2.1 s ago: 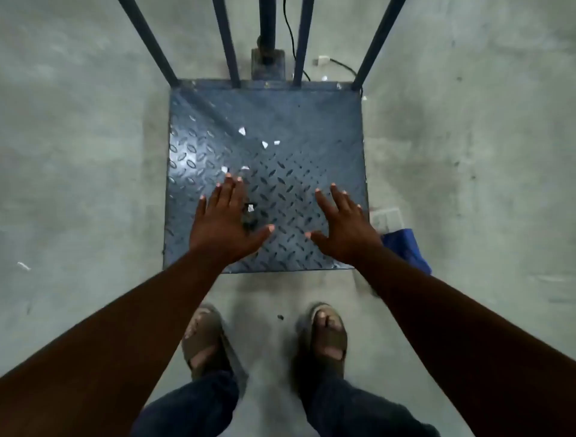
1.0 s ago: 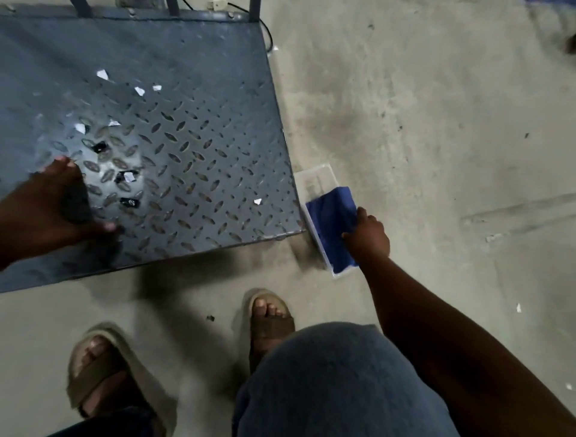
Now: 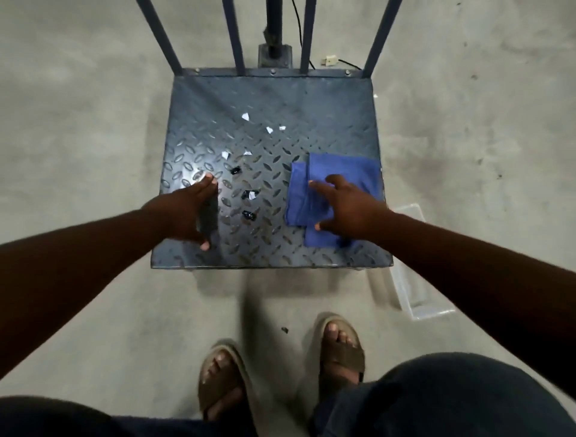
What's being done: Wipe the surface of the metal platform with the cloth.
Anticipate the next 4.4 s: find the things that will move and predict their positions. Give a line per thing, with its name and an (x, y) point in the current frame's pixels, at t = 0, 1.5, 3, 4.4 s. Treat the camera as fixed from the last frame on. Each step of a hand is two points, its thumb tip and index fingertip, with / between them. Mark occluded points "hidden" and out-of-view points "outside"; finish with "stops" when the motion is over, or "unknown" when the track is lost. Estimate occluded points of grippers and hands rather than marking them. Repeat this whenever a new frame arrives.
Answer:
blue cloth: (331, 196) (260, 228) (189, 201) (264, 165)
left hand: (209, 253)/(213, 177) (218, 267)/(190, 198) (189, 225)/(188, 205) (213, 213)/(197, 182)
right hand: (316, 227)/(314, 179) (277, 231)/(282, 221) (234, 198)/(233, 191) (277, 199)/(267, 175)

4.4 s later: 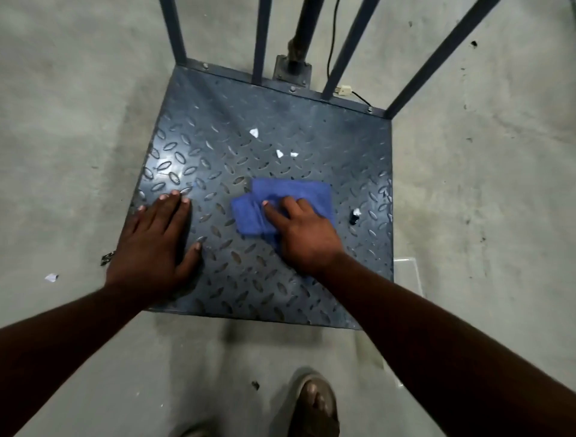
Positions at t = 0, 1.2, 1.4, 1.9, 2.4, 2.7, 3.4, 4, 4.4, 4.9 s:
blue cloth: (282, 204) (249, 157) (243, 150) (183, 159) (260, 81) (292, 96) (278, 126) (210, 110) (234, 121) (219, 125)

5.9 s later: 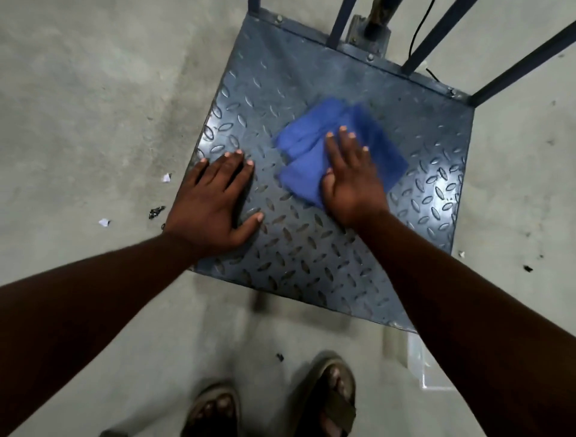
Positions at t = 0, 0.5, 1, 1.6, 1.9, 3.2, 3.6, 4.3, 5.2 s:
blue cloth: (335, 151) (299, 156) (268, 118) (363, 162) (318, 221) (251, 71) (342, 77) (382, 89) (367, 99)
left hand: (260, 211)/(246, 156) (260, 210)/(246, 159) (260, 212)/(246, 161) (268, 211)/(243, 147) (263, 204)/(253, 154) (257, 205)/(232, 152) (257, 206)/(231, 152) (261, 203)/(235, 149) (341, 202)/(333, 107)
right hand: (326, 173)/(331, 138) (291, 171)/(296, 137) (268, 139)/(267, 104) (347, 177)/(364, 144) (313, 254)/(306, 215) (230, 82)/(236, 50) (326, 80)/(349, 59) (364, 93)/(387, 75) (350, 114)/(362, 83)

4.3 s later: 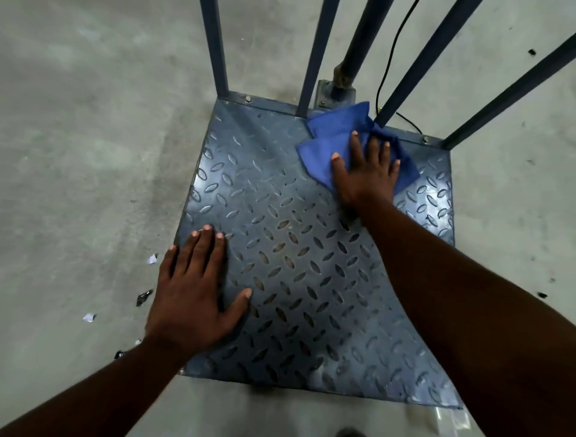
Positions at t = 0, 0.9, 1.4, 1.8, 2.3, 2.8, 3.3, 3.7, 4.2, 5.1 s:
blue cloth: (355, 150) (341, 161) (374, 166) (411, 158) (410, 164) (384, 161) (359, 168) (323, 158) (307, 151) (419, 156)
left hand: (248, 287)/(217, 233) (332, 274)/(309, 175) (335, 272)/(311, 176) (336, 272)/(311, 175) (339, 267)/(311, 174) (338, 268)/(309, 175) (338, 263)/(305, 180) (335, 257)/(299, 186) (330, 247)/(301, 189) (329, 239)/(303, 182)
right hand: (338, 156)/(358, 135) (327, 178)/(335, 146) (362, 180)/(375, 150) (394, 169)/(414, 147) (393, 174)/(409, 148) (366, 168)/(386, 144) (343, 179)/(357, 151) (314, 174)/(323, 143) (301, 169)/(304, 141) (422, 167)/(442, 152)

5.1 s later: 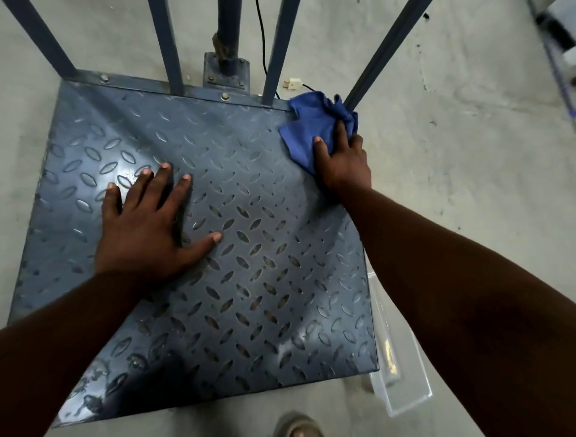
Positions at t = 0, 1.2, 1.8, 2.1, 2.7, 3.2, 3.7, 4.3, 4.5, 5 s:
blue cloth: (317, 128) (315, 203) (322, 313) (317, 231) (332, 296) (320, 271) (334, 340) (207, 352) (214, 351) (132, 361)
left hand: (220, 232)/(184, 171) (218, 231)/(181, 169) (220, 232)/(180, 170) (221, 233)/(181, 171) (218, 234)/(178, 171) (217, 232)/(180, 171) (216, 234)/(181, 173) (217, 233)/(184, 173) (210, 248)/(187, 191) (79, 269)/(66, 230)
right hand: (319, 139)/(339, 121) (315, 221)/(331, 183) (328, 333)/(337, 287) (324, 250)/(335, 210) (334, 319)/(354, 274) (323, 296)/(327, 247) (346, 378)/(343, 324) (211, 402)/(191, 339) (217, 399)/(197, 338) (116, 407)/(110, 349)

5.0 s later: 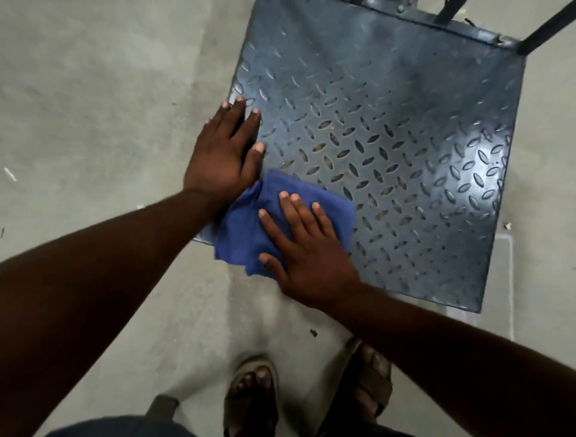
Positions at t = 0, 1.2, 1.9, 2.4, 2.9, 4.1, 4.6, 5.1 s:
blue cloth: (281, 223) (223, 217) (234, 173) (253, 93) (248, 66) (469, 134) (450, 89) (259, 77)
left hand: (259, 140)/(253, 108) (166, 135)/(168, 137) (188, 192)/(206, 205) (228, 184)/(204, 160) (228, 182)/(205, 164) (258, 197)/(240, 166) (266, 192)/(247, 137) (267, 190)/(245, 143)
right hand: (266, 251)/(268, 209) (201, 251)/(205, 201) (221, 198)/(203, 164) (232, 103)/(238, 70) (226, 66)/(238, 67) (455, 128)/(487, 115) (429, 86)/(465, 66) (239, 96)/(255, 58)

